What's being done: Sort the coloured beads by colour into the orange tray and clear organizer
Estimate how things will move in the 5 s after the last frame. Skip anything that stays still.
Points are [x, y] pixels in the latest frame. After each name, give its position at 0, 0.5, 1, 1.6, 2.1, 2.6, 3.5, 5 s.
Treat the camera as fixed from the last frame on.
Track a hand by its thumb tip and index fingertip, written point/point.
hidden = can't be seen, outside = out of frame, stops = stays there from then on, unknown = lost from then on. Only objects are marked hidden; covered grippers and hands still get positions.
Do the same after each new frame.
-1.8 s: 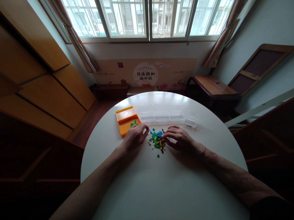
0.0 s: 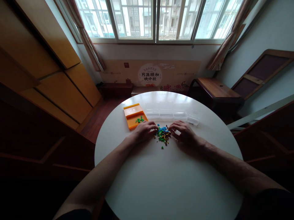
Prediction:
small green bead: hidden [156, 129] [139, 116] hidden hidden hidden hidden hidden
left hand: [157, 131]/[158, 130] [156, 129]/[157, 130] [139, 116]/[139, 117] [156, 129]/[159, 127] [156, 129]/[157, 129] [160, 131]/[160, 130] [158, 128]/[157, 129] [157, 133]/[159, 132]
right hand: [171, 132]/[169, 132] [169, 128]/[167, 128] [169, 128]/[167, 129] [169, 129]/[167, 129] [169, 129]/[167, 129] [164, 133]/[165, 131] [165, 133]/[164, 132] [167, 131]/[165, 131]

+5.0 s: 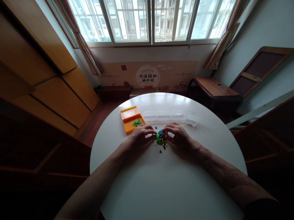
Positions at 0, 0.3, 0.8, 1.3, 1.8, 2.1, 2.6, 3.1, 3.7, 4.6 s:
small green bead: hidden hidden hidden [159, 134] [159, 135] [159, 135] [150, 126] [139, 122] hidden hidden
left hand: [155, 137]/[157, 136] [156, 136]/[156, 137] [157, 134]/[156, 134] [160, 136]/[158, 136] [160, 137]/[159, 136] [159, 136]/[159, 135] [149, 127]/[149, 127] [139, 122]/[138, 121] [154, 132]/[153, 132] [160, 136]/[159, 135]

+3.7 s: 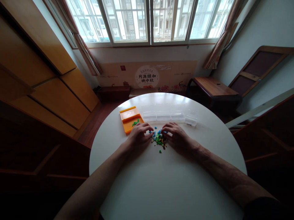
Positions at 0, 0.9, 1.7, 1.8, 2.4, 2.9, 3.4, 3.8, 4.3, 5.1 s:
small green bead: hidden [159, 134] [144, 123] [140, 122] hidden hidden hidden hidden hidden hidden
left hand: [153, 133]/[153, 132] [159, 136]/[158, 135] [143, 125]/[142, 125] [140, 123]/[139, 123] [137, 122]/[136, 121] [155, 141]/[155, 139] [157, 143]/[158, 143] [156, 143]/[157, 143] [157, 143]/[157, 142] [159, 139]/[159, 138]
right hand: [162, 134]/[162, 134] [162, 135]/[161, 134] [163, 136]/[162, 136] [163, 138]/[161, 138] [162, 144]/[159, 145] [162, 142]/[161, 143] [162, 145]/[162, 143] [162, 143]/[161, 143] [162, 142]/[162, 142] [162, 137]/[162, 137]

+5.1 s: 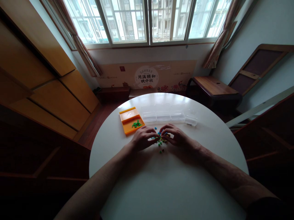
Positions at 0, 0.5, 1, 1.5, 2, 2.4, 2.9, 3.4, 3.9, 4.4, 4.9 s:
small green bead: [160, 137] [149, 125] [137, 122] hidden hidden hidden hidden hidden hidden hidden hidden
small green bead: hidden hidden hidden hidden hidden [160, 137] [160, 137] [160, 136] [144, 125] [139, 123] hidden
left hand: [159, 140]/[159, 138] [147, 126]/[147, 127] [137, 122]/[137, 122] [149, 131]/[149, 132] [157, 142]/[156, 140] [160, 140]/[159, 138] [160, 137]/[160, 137] [159, 137]/[160, 136] [143, 125]/[143, 125] [140, 124]/[140, 123] [156, 139]/[156, 137]
right hand: [162, 138]/[162, 138] [162, 142]/[161, 141] [163, 143]/[161, 143] [162, 143]/[160, 144] [161, 141]/[160, 140] [162, 139]/[161, 138] [162, 139]/[161, 138] [162, 139]/[161, 138] [161, 146]/[157, 144] [160, 148]/[158, 147] [160, 142]/[159, 140]

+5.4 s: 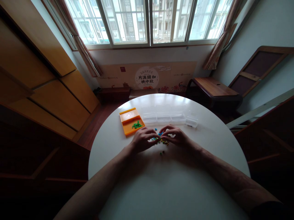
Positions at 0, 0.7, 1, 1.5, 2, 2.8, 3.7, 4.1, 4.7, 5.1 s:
small green bead: [159, 138] [153, 132] [143, 124] [139, 124] hidden hidden hidden hidden hidden hidden
small green bead: hidden hidden hidden hidden hidden [160, 136] [153, 130] [140, 123] hidden hidden
left hand: [160, 140]/[159, 139] [153, 133]/[152, 133] [142, 125]/[142, 125] [140, 125]/[140, 124] [155, 140]/[154, 139] [161, 139]/[160, 136] [153, 131]/[152, 131] [141, 123]/[140, 123] [151, 132]/[150, 132] [158, 141]/[158, 138]

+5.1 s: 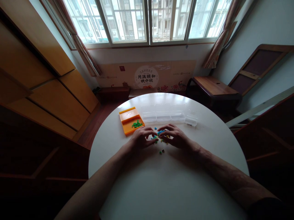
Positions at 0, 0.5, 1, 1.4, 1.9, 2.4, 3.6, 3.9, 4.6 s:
small green bead: [158, 137] [160, 136] [158, 135] [150, 128] [139, 123] hidden hidden hidden hidden
small green bead: hidden hidden hidden hidden hidden hidden hidden [158, 136] [138, 121]
left hand: [158, 140]/[158, 137] [160, 138]/[159, 137] [158, 136]/[157, 136] [149, 128]/[149, 129] [140, 123]/[139, 122] [153, 138]/[153, 136] [157, 137]/[157, 135] [158, 138]/[158, 138] [137, 123]/[137, 122]
right hand: [161, 139]/[159, 138] [161, 138]/[159, 137] [162, 136]/[160, 135] [163, 137]/[162, 137] [165, 141]/[163, 140] [164, 138]/[161, 136] [161, 137]/[160, 136] [160, 137]/[160, 137] [162, 147]/[161, 146]

